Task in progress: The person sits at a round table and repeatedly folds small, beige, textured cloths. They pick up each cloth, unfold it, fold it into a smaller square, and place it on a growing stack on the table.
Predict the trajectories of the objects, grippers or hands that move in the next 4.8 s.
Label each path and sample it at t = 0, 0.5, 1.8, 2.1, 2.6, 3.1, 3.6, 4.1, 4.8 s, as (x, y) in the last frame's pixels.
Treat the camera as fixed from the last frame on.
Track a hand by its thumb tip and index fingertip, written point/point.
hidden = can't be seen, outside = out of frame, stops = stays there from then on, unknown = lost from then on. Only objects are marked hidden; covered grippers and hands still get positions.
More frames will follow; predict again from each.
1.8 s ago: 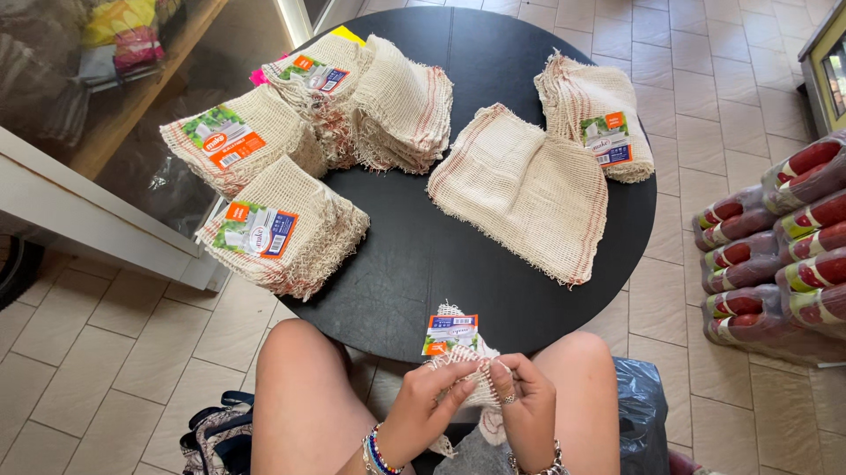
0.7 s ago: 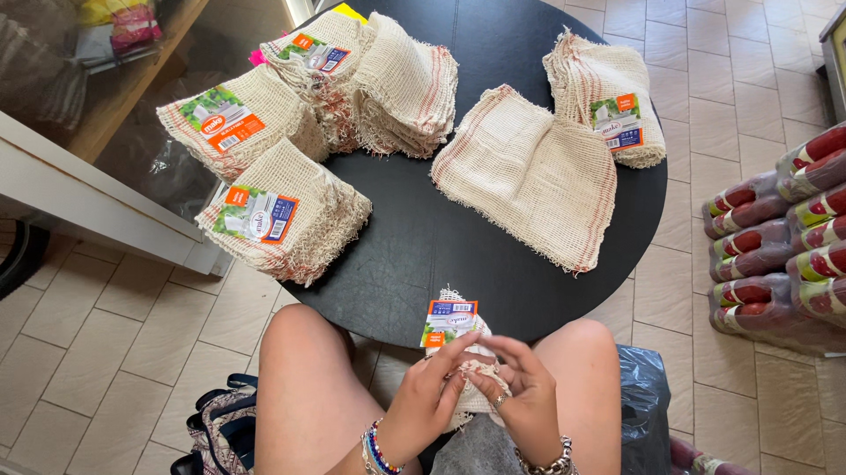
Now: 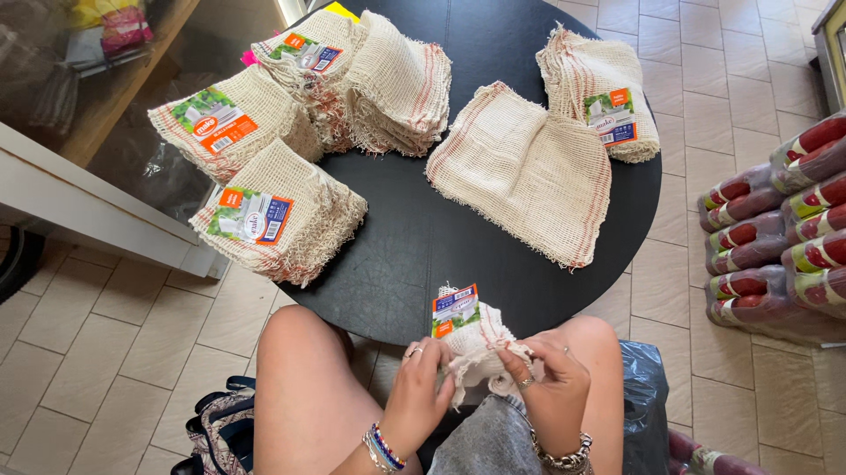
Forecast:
beige mesh cloth with label: (476, 346) (502, 345) (423, 265) (423, 264) (420, 261) (420, 262) (425, 270) (427, 274) (436, 299)
left hand: (445, 379)/(444, 369) (448, 372)/(436, 366) (410, 263)/(401, 236) (434, 302)/(428, 290) (444, 330)/(452, 307) (457, 325)/(459, 313) (409, 342)/(416, 320) (383, 336)/(384, 327) (392, 286)/(382, 276)
right hand: (502, 351)/(512, 347) (564, 327)/(570, 335) (466, 308)/(464, 294) (463, 307)/(465, 295) (474, 331)/(469, 316) (472, 338)/(472, 331) (479, 331)/(475, 326) (479, 332)/(479, 329) (483, 286)/(482, 276)

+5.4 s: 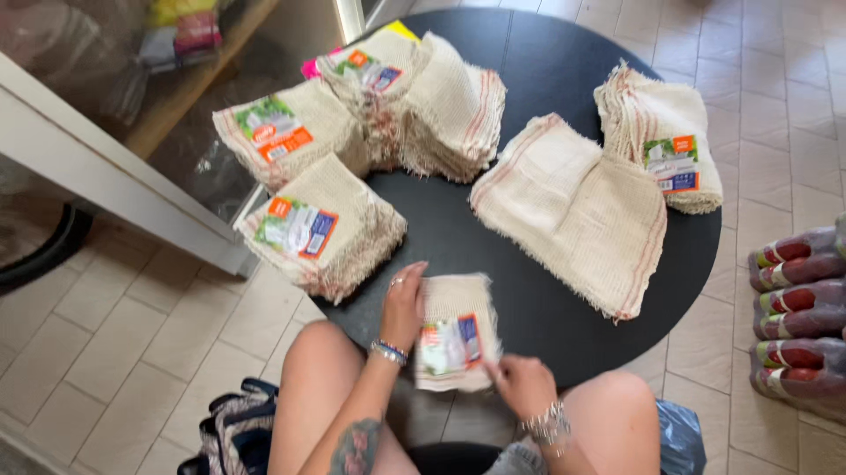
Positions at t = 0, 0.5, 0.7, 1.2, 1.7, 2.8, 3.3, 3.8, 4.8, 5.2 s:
beige mesh cloth with label: (455, 332) (441, 318) (438, 316) (408, 201) (309, 211) (324, 215) stops
beige mesh cloth with label: (574, 212) (574, 212) (574, 212) (574, 212) (574, 212) (574, 212) (574, 212) (571, 205) (473, 355) (462, 393)
left hand: (422, 285)/(425, 266) (399, 326)/(389, 323) (411, 336)/(379, 311) (386, 214)/(406, 164) (279, 243)/(240, 221) (371, 237)/(351, 201) (371, 231)/(341, 185) (423, 345)/(424, 335) (409, 328)/(390, 304) (431, 355)/(438, 336)
right hand: (488, 359)/(507, 375) (472, 334)/(477, 320) (469, 338)/(470, 330) (505, 318)/(503, 321) (500, 322)/(498, 324) (496, 325)/(494, 328) (569, 309)/(571, 300) (588, 298)/(597, 298) outside/(437, 462) (519, 467)/(515, 463)

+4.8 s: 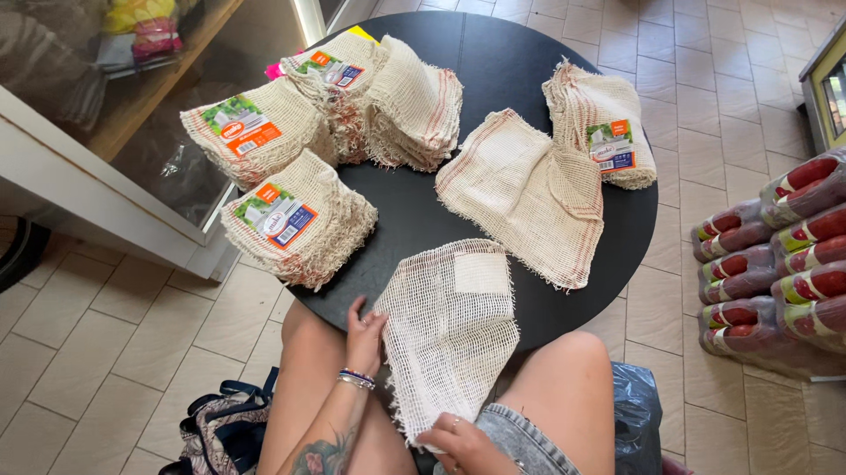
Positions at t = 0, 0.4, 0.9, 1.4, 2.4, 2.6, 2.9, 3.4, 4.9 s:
beige mesh cloth with label: (447, 330) (436, 353) (441, 385) (439, 385) (456, 417) (456, 410) (451, 398) (452, 401) (445, 311)
left hand: (386, 316)/(367, 296) (407, 329)/(412, 312) (458, 409)/(469, 381) (447, 395)/(460, 387) (451, 408)/(467, 376) (445, 406)/(467, 377) (451, 407)/(473, 380) (433, 402)/(452, 362) (422, 311)/(423, 284)
right hand: (444, 450)/(421, 432) (492, 418)/(489, 416) (471, 394)/(474, 372) (462, 398)/(470, 392) (461, 418)/(476, 392) (458, 416)/(479, 378) (456, 416)/(472, 376) (465, 389)/(471, 380) (470, 330)/(470, 299)

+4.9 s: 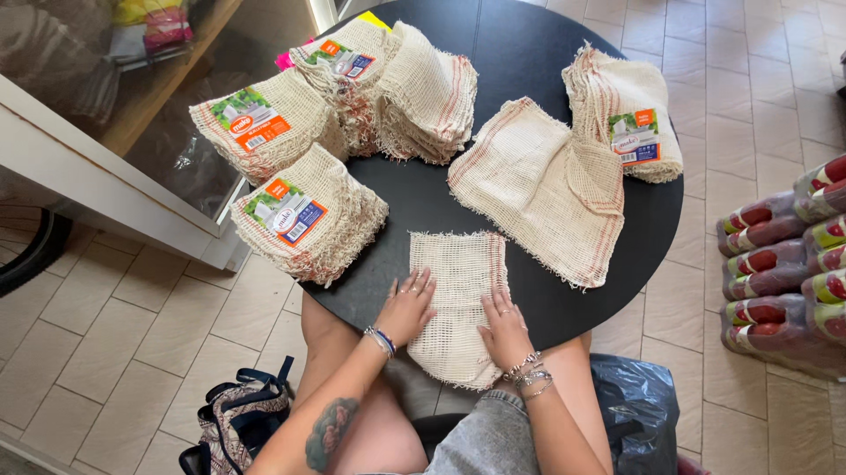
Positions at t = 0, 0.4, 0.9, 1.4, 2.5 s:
beige mesh cloth with label: (457, 306) (445, 281) stops
left hand: (434, 305)/(435, 278) (420, 279)/(418, 250) (458, 341)/(460, 304) (393, 347)/(403, 330) (407, 269)/(408, 254)
right hand: (482, 326)/(483, 294) (499, 331)/(488, 323) (490, 339)/(487, 338) (490, 340)/(489, 340) (487, 279)/(491, 262)

